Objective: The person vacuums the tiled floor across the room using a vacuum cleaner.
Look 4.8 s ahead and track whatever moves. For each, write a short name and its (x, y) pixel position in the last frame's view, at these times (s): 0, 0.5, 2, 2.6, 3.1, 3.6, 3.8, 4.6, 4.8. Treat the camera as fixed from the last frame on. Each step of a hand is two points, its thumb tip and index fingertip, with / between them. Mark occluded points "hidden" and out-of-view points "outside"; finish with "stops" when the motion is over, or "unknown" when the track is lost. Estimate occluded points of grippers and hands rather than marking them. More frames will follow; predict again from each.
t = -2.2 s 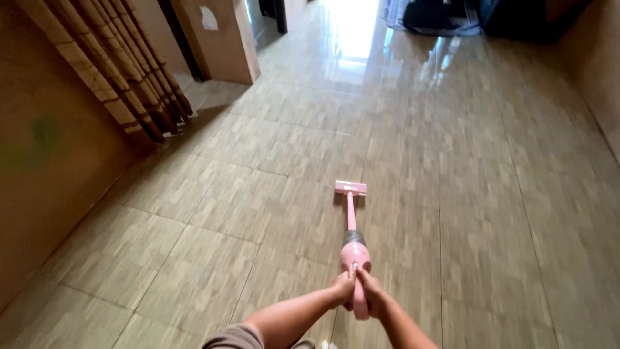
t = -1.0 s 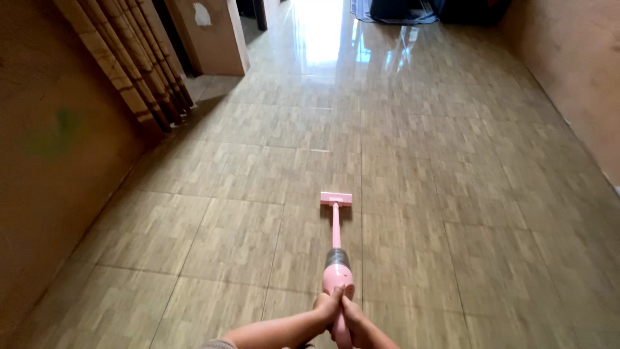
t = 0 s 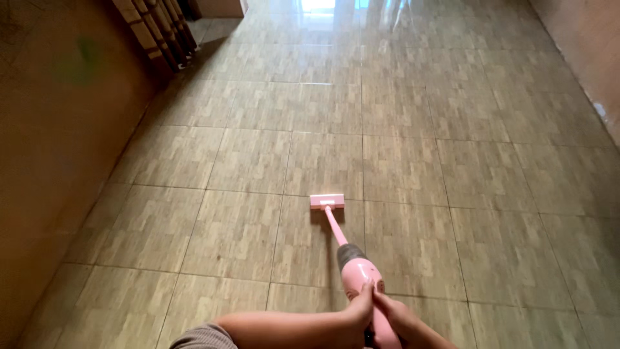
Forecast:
pink stick vacuum cleaner: (354, 264) (325, 233) (325, 83) (318, 93) (312, 138) (298, 183) (295, 195) (284, 241) (285, 225)
left hand: (370, 280)/(369, 304) (333, 247)/(339, 266) (330, 87)/(328, 107) (323, 99)/(323, 119) (315, 147)/(315, 167) (302, 195)/(308, 214) (295, 210)/(298, 227) (290, 258)/(291, 271) (292, 242)/(300, 261)
right hand: (377, 290)/(359, 301) (331, 251)/(319, 272) (327, 93)/(315, 103) (316, 94)/(305, 107) (314, 153)/(303, 162) (296, 196)/(283, 211) (294, 212)/(279, 228) (288, 263)/(276, 279) (285, 244)/(274, 264)

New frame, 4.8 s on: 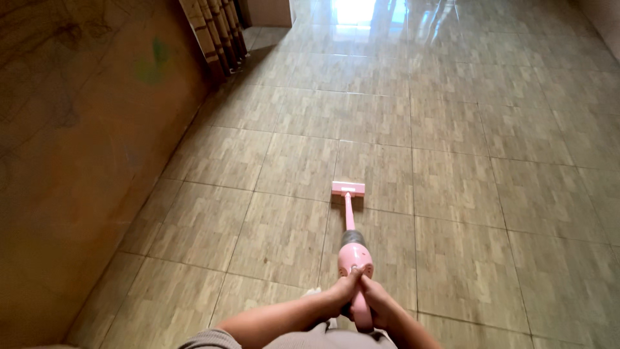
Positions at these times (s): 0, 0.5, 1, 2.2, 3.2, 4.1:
pink stick vacuum cleaner: (353, 246) (343, 185) (349, 122) (355, 91) (320, 194) (329, 237)
left hand: (359, 266)/(363, 285) (347, 203)/(350, 221) (353, 135)/(356, 155) (362, 98)/(363, 117) (330, 210)/(334, 228) (340, 248)/(339, 266)
right hand: (357, 270)/(345, 289) (344, 198)/(333, 217) (352, 134)/(342, 150) (354, 99)/(343, 112) (324, 210)/(311, 221) (342, 256)/(325, 269)

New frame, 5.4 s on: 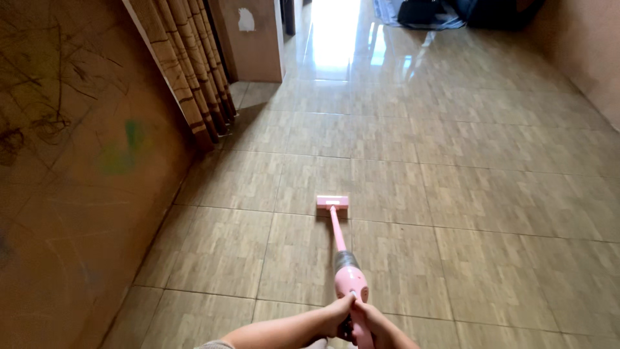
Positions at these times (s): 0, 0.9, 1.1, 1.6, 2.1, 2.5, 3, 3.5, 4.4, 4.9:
pink stick vacuum cleaner: (347, 268) (347, 146) (347, 153) (335, 197) (306, 275) (301, 326) outside (305, 342) (311, 193) (314, 132)
left hand: (355, 293)/(365, 317) (350, 161)/(355, 176) (352, 165)/(357, 181) (344, 218)/(346, 235) (312, 296)/(313, 317) outside outside outside (318, 222)/(322, 230) (320, 153)/(324, 159)
right hand: (353, 298)/(344, 314) (344, 160)/(339, 170) (343, 167)/(339, 176) (335, 223)/(331, 232) (300, 307)/(293, 315) outside outside outside (303, 223)/(299, 223) (303, 151)/(300, 154)

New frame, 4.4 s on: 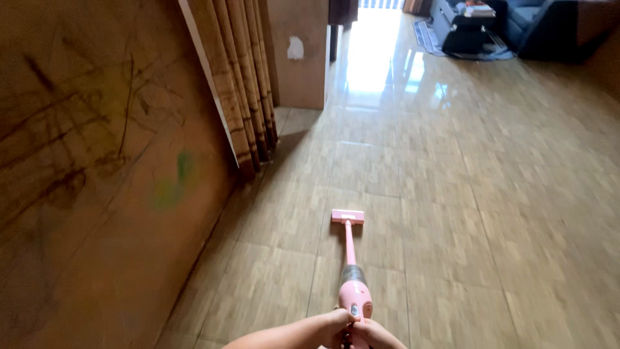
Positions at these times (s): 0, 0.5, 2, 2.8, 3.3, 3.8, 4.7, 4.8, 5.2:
pink stick vacuum cleaner: (353, 279) (355, 202) outside outside outside (279, 334) (298, 223) (296, 221) (284, 239)
left hand: (359, 317)/(364, 327) (361, 227)/(366, 233) outside outside outside outside (303, 247)/(307, 260) (301, 245)/(305, 258) (290, 266)/(292, 281)
right hand: (344, 323)/(339, 320) (344, 225)/(340, 227) outside outside outside outside (283, 256)/(280, 255) (281, 252)/(278, 253) (265, 275)/(263, 277)

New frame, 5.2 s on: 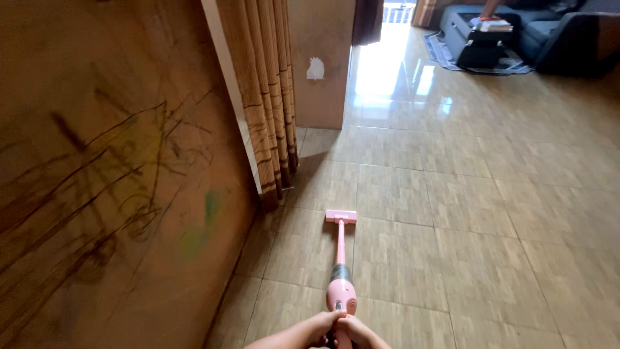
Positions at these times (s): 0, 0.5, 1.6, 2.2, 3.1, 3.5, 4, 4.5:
pink stick vacuum cleaner: (340, 278) outside outside outside (285, 345) (288, 265) (271, 237) (277, 264)
left hand: (350, 309)/(351, 325) outside outside outside outside (293, 293)/(295, 307) (278, 258)/(282, 275) (287, 282)/(294, 303)
right hand: (326, 322)/(323, 324) outside outside outside outside (277, 303)/(274, 309) (266, 269)/(261, 272) (269, 302)/(266, 305)

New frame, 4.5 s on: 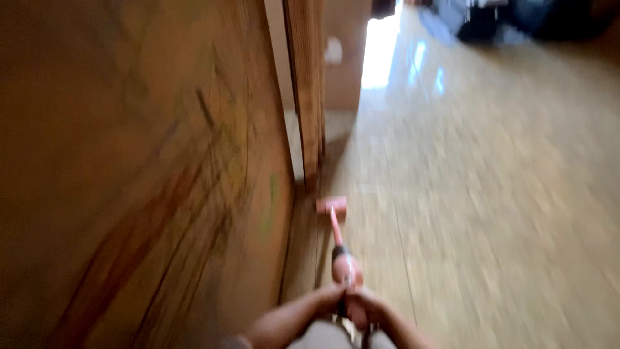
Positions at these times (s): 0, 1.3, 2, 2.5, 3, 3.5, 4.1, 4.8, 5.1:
pink stick vacuum cleaner: (343, 259) outside outside (285, 330) (290, 271) (288, 247) (315, 313) outside outside
left hand: (355, 275)/(362, 295) outside outside outside (304, 300)/(304, 314) (304, 277)/(306, 286) (336, 341)/outside outside outside
right hand: (343, 294)/(339, 298) outside outside outside (286, 308)/(283, 313) (284, 282)/(280, 287) outside outside outside

